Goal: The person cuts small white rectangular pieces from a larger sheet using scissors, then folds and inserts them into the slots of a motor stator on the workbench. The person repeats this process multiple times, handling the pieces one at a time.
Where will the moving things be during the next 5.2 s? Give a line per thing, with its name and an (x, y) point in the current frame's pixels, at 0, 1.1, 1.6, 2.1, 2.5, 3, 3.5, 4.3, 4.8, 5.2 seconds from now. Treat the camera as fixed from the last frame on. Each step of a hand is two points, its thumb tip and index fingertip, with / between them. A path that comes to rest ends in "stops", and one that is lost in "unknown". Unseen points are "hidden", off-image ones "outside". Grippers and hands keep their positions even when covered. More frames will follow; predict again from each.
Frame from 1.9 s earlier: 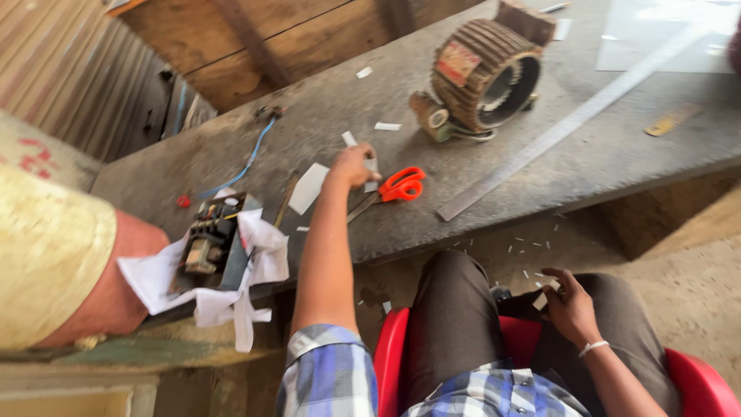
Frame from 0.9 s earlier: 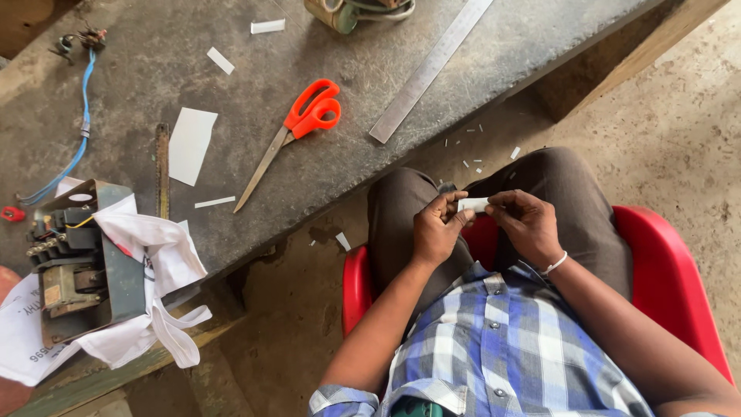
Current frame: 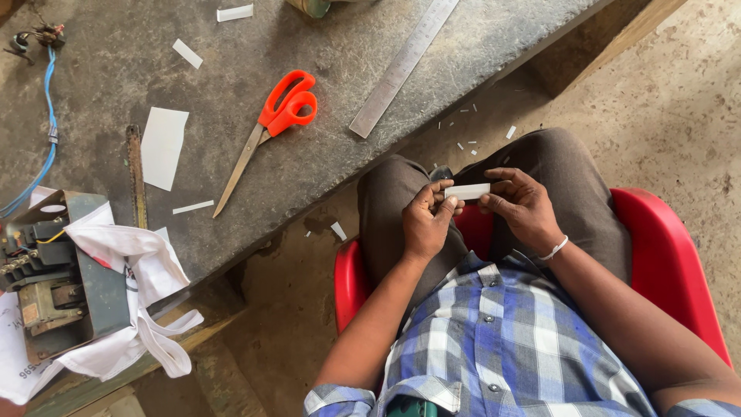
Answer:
wide white paper rectangle: (467, 191) (467, 191) (469, 189) (466, 189) (466, 192) (462, 188) (351, 66) (243, 97) stops
narrow white paper strip: (465, 195) (466, 194) (468, 193) (467, 193) (466, 195) (454, 176) (454, 170) (441, 165) (447, 173) (449, 177)
left hand: (453, 196)/(452, 183) (453, 197)/(453, 183) (453, 196)/(452, 182) (453, 197)/(451, 184) (455, 199)/(450, 186) (442, 186)/(444, 174) (446, 174)/(447, 165) (429, 173)/(434, 162) (435, 180)/(435, 168) (437, 182)/(436, 171)
right hand: (485, 196)/(485, 173) (483, 196)/(485, 175) (483, 194)/(484, 173) (485, 194)/(485, 174) (484, 197)/(482, 176) (480, 180)/(477, 169) (366, 81)/(363, 60) outside unknown

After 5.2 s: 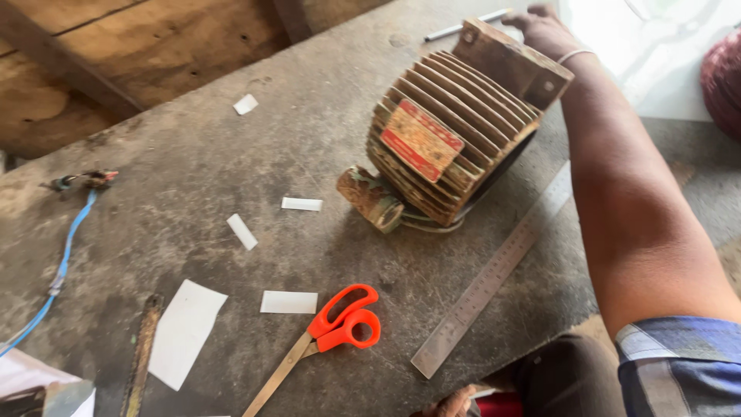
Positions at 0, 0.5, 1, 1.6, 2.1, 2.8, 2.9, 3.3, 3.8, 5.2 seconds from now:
narrow white paper strip: (482, 393) (484, 393) (514, 416) outside outside outside outside outside outside outside
small white paper piece: hidden hidden (566, 392) outside outside outside outside (506, 416) (504, 416) outside
left hand: (468, 394)/(468, 383) (474, 393)/(472, 385) (494, 414)/(494, 406) outside/(487, 406) outside/(493, 413) outside/(491, 406) outside/(488, 405) outside/(484, 404) outside/(483, 404) outside/(504, 403)
right hand: (499, 45)/(484, 20) (528, 43)/(532, 21) (577, 396)/(569, 394) outside/(518, 405) outside/(518, 408) outside/(518, 403) outside/(517, 403) outside/(517, 405) outside/(516, 404) outside/(526, 397)

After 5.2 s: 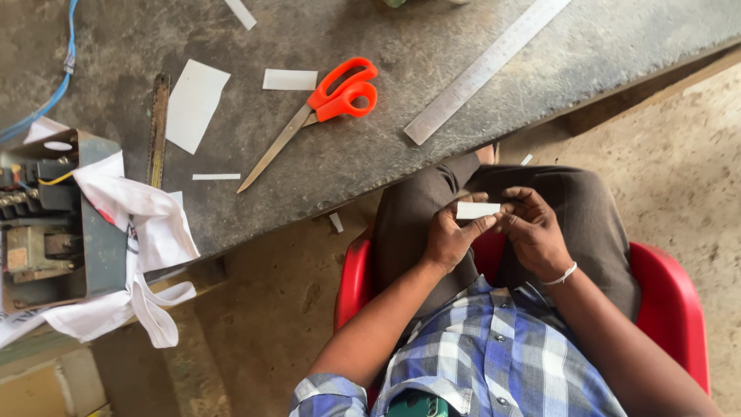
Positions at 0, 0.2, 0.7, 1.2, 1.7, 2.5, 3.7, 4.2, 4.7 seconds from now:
orange-handled scissors: (315, 108) (315, 108) (311, 102) (459, 179) (491, 246) (484, 248) (511, 235) (530, 227) (551, 245)
narrow white paper strip: (477, 212) (478, 212) (459, 187) (453, 185) (452, 192) (456, 200) (469, 222) (400, 189) (484, 241)
small white paper piece: (478, 208) (479, 209) (460, 184) (454, 182) (453, 189) (457, 196) (472, 219) (416, 183) (488, 239)
left hand: (489, 217)/(485, 197) (490, 214)/(489, 202) (472, 189)/(472, 179) (467, 185)/(466, 174) (465, 191)/(464, 180) (470, 198)/(467, 185) (473, 216)/(472, 198) (415, 199)/(396, 155) (491, 252)/(490, 214)
right hand: (502, 212)/(505, 191) (499, 212)/(507, 188) (361, 91)/(332, 77) (492, 214)/(468, 182) (498, 273)/(490, 266) (483, 272)/(479, 266) (504, 249)/(500, 251) (507, 242)/(506, 228) (510, 264)/(513, 243)

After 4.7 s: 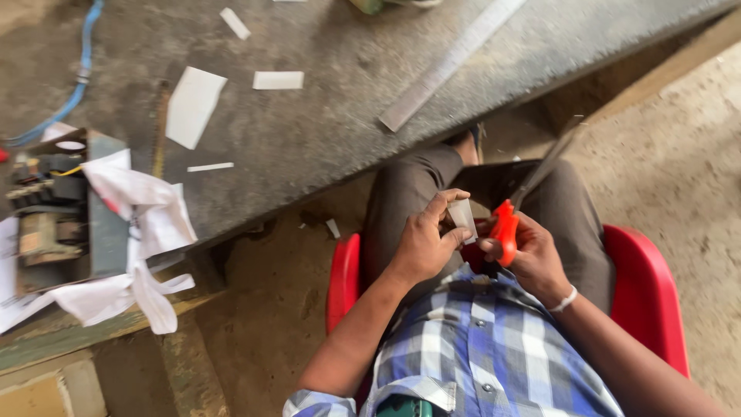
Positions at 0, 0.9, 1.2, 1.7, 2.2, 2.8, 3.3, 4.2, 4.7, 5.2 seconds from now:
orange-handled scissors: (509, 208) (560, 307) (544, 303) (544, 303) (544, 303) (544, 303) (544, 303) (544, 303) (558, 302) (577, 300)
narrow white paper strip: (460, 220) (475, 227) (478, 233) (483, 228) (482, 227) (481, 225) (480, 224) (483, 223) (471, 211) (470, 207)
small white paper piece: (463, 218) (478, 226) (481, 231) (486, 227) (485, 225) (485, 224) (483, 223) (487, 222) (474, 209) (473, 206)
left hand: (466, 230)/(464, 194) (477, 229)/(481, 202) (480, 231)/(484, 207) (482, 228)/(484, 204) (480, 225)/(482, 202) (478, 223)/(478, 205) (478, 222)/(477, 204) (481, 221)/(482, 222) (469, 208)/(469, 213) (467, 205)/(466, 206)
right hand: (488, 245)/(492, 226) (616, 353)/(607, 330) (558, 305)/(561, 287) (494, 247)/(495, 233) (498, 244)/(494, 234) (497, 242)/(494, 234) (496, 240)/(492, 233) (498, 237)/(496, 230) (590, 319)/(596, 306) (612, 343)/(621, 312)

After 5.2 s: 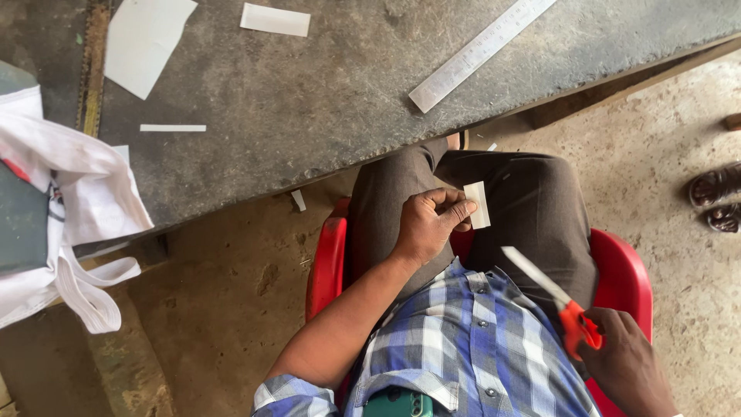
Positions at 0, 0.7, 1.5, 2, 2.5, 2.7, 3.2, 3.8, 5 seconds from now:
orange-handled scissors: (567, 307) (516, 274) (487, 253) (486, 251) (486, 248) (486, 248) (488, 247) (489, 245) (497, 241)
narrow white paper strip: (475, 205) (467, 197) (464, 193) (463, 192) (467, 196) (467, 195) (472, 202) (474, 204) (482, 216)
small white paper piece: (478, 204) (472, 191) (471, 188) (470, 187) (473, 191) (473, 191) (478, 197) (482, 199) (490, 211)
left hand: (473, 204)/(470, 203) (467, 190)/(466, 191) (468, 188)/(465, 189) (467, 187)/(464, 188) (470, 191)/(468, 190) (471, 191)/(468, 191) (474, 194)/(475, 195) (478, 196)/(480, 194) (490, 207)/(491, 207)
right hand: (580, 341)/(591, 313) (528, 304)/(515, 281) (492, 282)/(483, 260) (490, 281)/(484, 259) (490, 279)/(483, 260) (489, 278)/(482, 259) (490, 277)/(483, 259) (491, 277)/(484, 259) (499, 271)/(490, 258)

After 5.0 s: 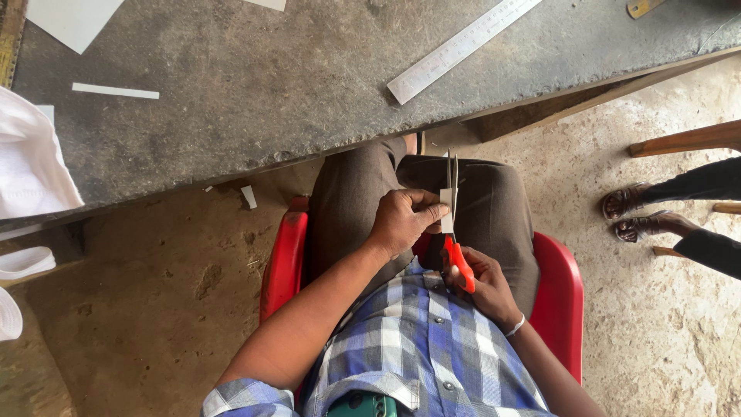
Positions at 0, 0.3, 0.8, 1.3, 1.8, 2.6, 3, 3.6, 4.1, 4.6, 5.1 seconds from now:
orange-handled scissors: (452, 241) (480, 230) (402, 48) (307, 10) stops
narrow white paper strip: (446, 211) (445, 208) (437, 205) (427, 192) (460, 201) (254, 75) stops
small white paper piece: (447, 211) (446, 208) (439, 199) (422, 191) (434, 216) (429, 215) (416, 211) (428, 228) (438, 240) (439, 241) (441, 229)
left hand: (447, 207)/(447, 208) (444, 206)/(444, 205) (437, 196)/(437, 189) (422, 189)/(429, 185) (436, 208)/(438, 201) (439, 208)/(437, 192) (423, 207)/(423, 199) (436, 216)/(436, 208) (445, 227)/(446, 217) (440, 231)/(443, 220) (441, 224)/(439, 219)
right hand: (451, 270)/(443, 258) (474, 262)/(468, 243) (445, 89)/(443, 59) (435, 138)/(430, 115) (474, 190)/(471, 187) (435, 202)/(429, 196) (422, 206)/(418, 203) (433, 222)/(433, 209) (441, 230)/(442, 220) (446, 229)/(448, 224) (443, 227)/(448, 225)

